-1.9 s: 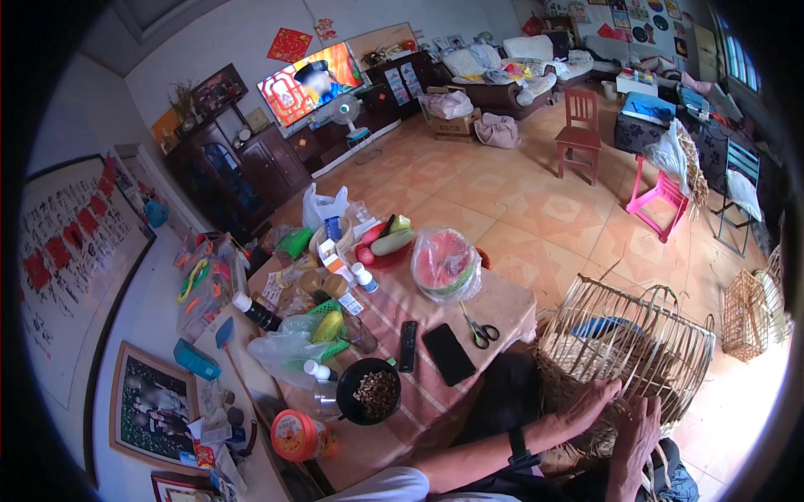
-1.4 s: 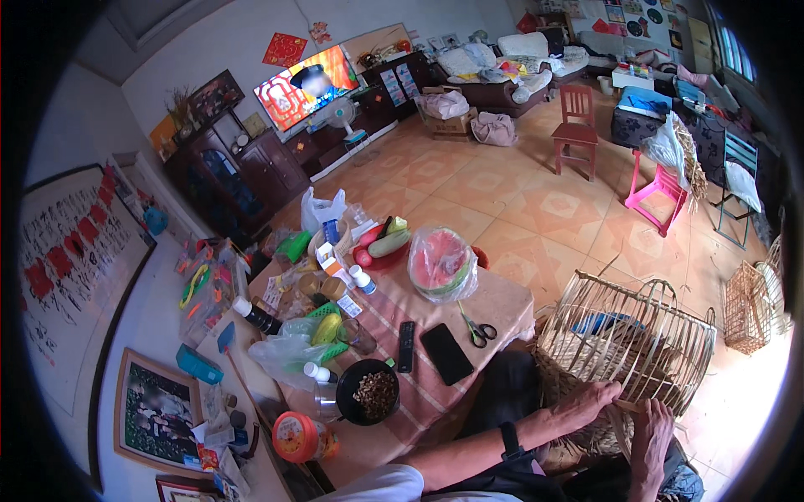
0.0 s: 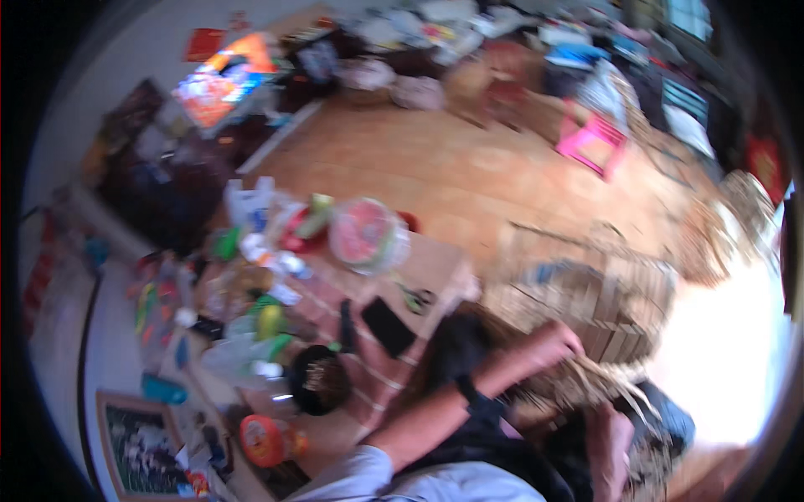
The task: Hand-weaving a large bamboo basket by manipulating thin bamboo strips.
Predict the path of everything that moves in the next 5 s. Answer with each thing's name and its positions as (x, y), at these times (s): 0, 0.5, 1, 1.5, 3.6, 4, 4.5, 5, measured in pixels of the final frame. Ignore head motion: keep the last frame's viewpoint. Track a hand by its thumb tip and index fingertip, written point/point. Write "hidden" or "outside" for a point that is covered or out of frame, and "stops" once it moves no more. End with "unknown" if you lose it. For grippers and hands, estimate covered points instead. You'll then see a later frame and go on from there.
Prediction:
bunch of weaving strips: (603, 375) (596, 374) (608, 369) (619, 344) (563, 339) (567, 338) (577, 332) (583, 355)
left hand: (573, 356)/(580, 353) (555, 359)/(575, 353) (565, 364)/(571, 350) (571, 355)/(569, 345) (570, 372)/(578, 347) (569, 365)/(578, 347) stops
right hand: (588, 410)/(594, 413) (588, 400)/(578, 422) (697, 397)/(673, 406) (585, 359)/(595, 345) (608, 340)/(612, 337) (602, 354)/(612, 352) (629, 342)/(636, 341) (590, 374)/(599, 366)

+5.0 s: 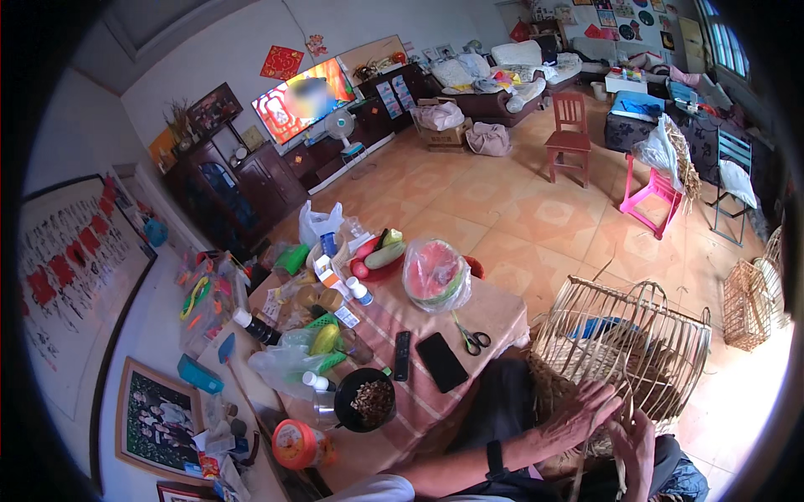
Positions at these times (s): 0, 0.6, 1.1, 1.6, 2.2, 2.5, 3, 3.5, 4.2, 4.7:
large half-woven basket: (617, 356) (617, 364) (625, 368) (623, 365) (616, 356) (617, 356) (631, 366) (646, 367) (637, 364) (637, 364)
bunch of weaving strips: (616, 408) (620, 438) (634, 431) (628, 433) (620, 407) (621, 429) (622, 443) (610, 447) (621, 440) (622, 440)
left hand: (601, 414)/(616, 397) (613, 401)/(624, 399) (609, 404)/(619, 394) (608, 403)/(609, 400) (608, 404)/(617, 394) (610, 407)/(615, 396) (600, 416)/(602, 406) (591, 405)/(593, 399) (601, 415)/(597, 406) (602, 414)/(599, 404)
right hand: (619, 426)/(629, 420) (666, 441)/(656, 447) (702, 464)/(696, 462) (647, 454)/(649, 455) (618, 415)/(624, 413) (636, 436)/(640, 432) (662, 501)/(662, 500) outside outside outside

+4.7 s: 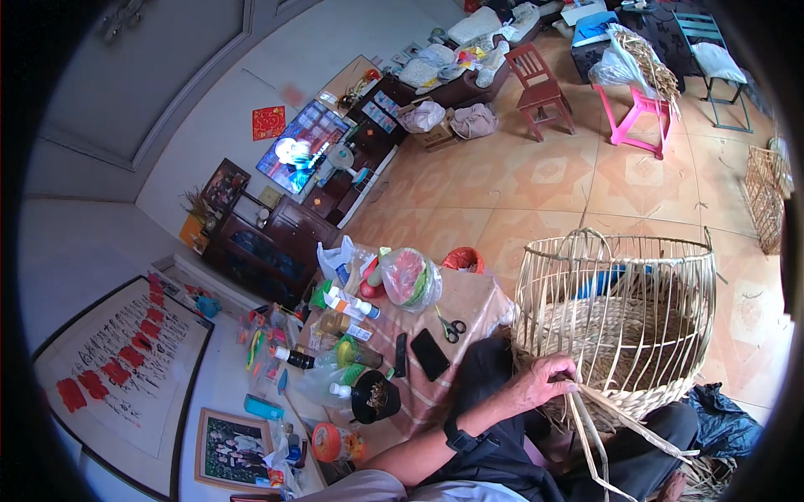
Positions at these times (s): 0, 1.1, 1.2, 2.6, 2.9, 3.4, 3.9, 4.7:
large half-woven basket: (613, 325) (596, 334) (595, 334) (581, 324) (581, 325) (580, 325) (586, 335) (586, 338)
bunch of weaving strips: (605, 417) (606, 414) (605, 414) (595, 404) stops
left hand: (575, 389)/(570, 377) (576, 377)/(582, 371) (577, 377)/(583, 370) (589, 384)/(581, 378) (584, 384)/(582, 380) (586, 370)/(585, 370) (571, 378)/(588, 372) (571, 396)/(579, 384)
right hand: (670, 476)/(678, 472) (685, 448)/(688, 445) (666, 445)/(672, 439) (613, 411)/(612, 404) (616, 401)/(621, 397) (603, 393)/(600, 385) (590, 421)/(597, 403) (611, 420)/(613, 416)

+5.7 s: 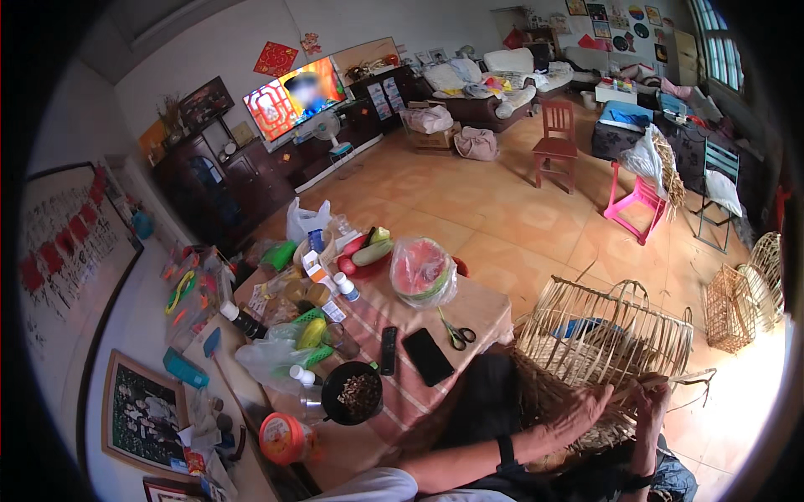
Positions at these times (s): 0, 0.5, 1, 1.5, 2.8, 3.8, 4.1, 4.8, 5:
large half-woven basket: (601, 355) (602, 354) (601, 356) (602, 354) (602, 356) (611, 369) (624, 365) (617, 358) (615, 358)
bunch of weaving strips: (631, 387) (613, 385) (602, 399) (611, 396) (601, 424) (608, 436) (590, 436) (566, 446) (564, 446)
left hand: (597, 408)/(604, 392) (596, 419)/(602, 390) (584, 430)/(593, 411) (595, 412)/(604, 397) (582, 411)/(590, 396) (583, 399)/(581, 394) (566, 389)/(571, 376) (553, 380)/(557, 368) (553, 379)/(556, 367)
right hand: (636, 380)/(639, 384) (617, 388)/(616, 382) (615, 397)/(624, 379) (621, 412)/(628, 410) (624, 416)/(615, 428) (651, 496)/(645, 492) outside outside outside

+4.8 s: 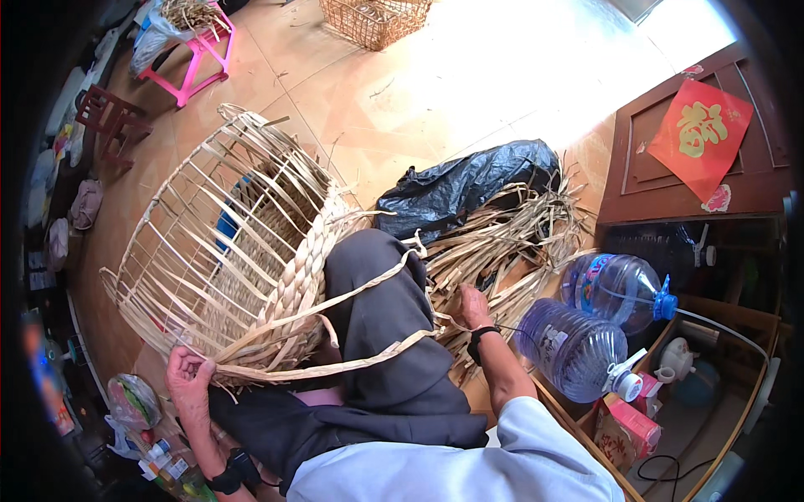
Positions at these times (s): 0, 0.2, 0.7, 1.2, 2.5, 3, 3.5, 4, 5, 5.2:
large half-woven basket: (230, 245) (229, 246) (232, 247) (231, 247) (228, 248) (211, 283) (200, 304) (194, 307) (186, 318) (187, 317)
bunch of weaving strips: (308, 351) (307, 352) (303, 356) (300, 359) (299, 346) (286, 336) (242, 333) (235, 333) (230, 348) (231, 348)
thin bamboo strip: hidden hidden (428, 290) (441, 289) (489, 283) (404, 262) (217, 337) (229, 325) hidden hidden
left hand: (209, 362)/(197, 353) (207, 362)/(195, 354) (202, 365)/(189, 359) (201, 367)/(187, 359) (209, 359)/(196, 352) (214, 351)/(215, 345) (221, 344)/(215, 324) (235, 337)/(219, 315) (229, 352)/(221, 346) (225, 356)/(219, 351)
right hand: (462, 299)/(461, 290) (470, 294)/(470, 288) (439, 287)/(440, 282) (448, 282)/(447, 282) (485, 273)/(479, 256) (414, 289)/(408, 278) (228, 345)/(243, 338) (233, 339)/(248, 328) (226, 344)/(229, 336) (230, 342)/(231, 333)

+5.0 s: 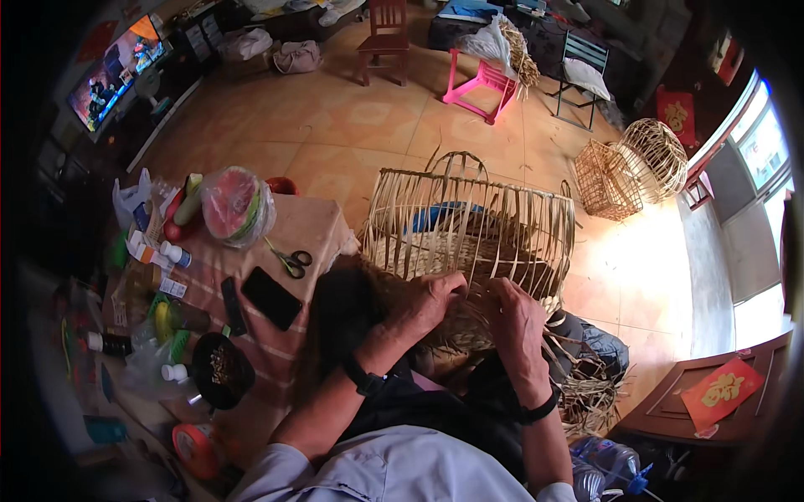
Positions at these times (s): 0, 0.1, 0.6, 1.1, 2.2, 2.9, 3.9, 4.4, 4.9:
bunch of weaving strips: (477, 297) (475, 298) (468, 296) (484, 307) (496, 317) (519, 299) (500, 285) (495, 293) (503, 299)
left hand: (460, 297)/(462, 289) (457, 296)/(462, 290) (458, 294)/(461, 282) (457, 299)/(468, 292) (459, 307)/(470, 294) (464, 304)/(468, 292) (477, 311)/(479, 294) (470, 316)/(478, 294) (476, 310)/(484, 288)
right hand: (492, 293)/(495, 291) (483, 294)/(488, 290) (482, 309)/(481, 296) (496, 326)/(491, 305) (475, 338)/(465, 346) (527, 351)/(521, 339) (499, 302)/(497, 286) (498, 288)/(503, 283) (532, 293)/(536, 278)

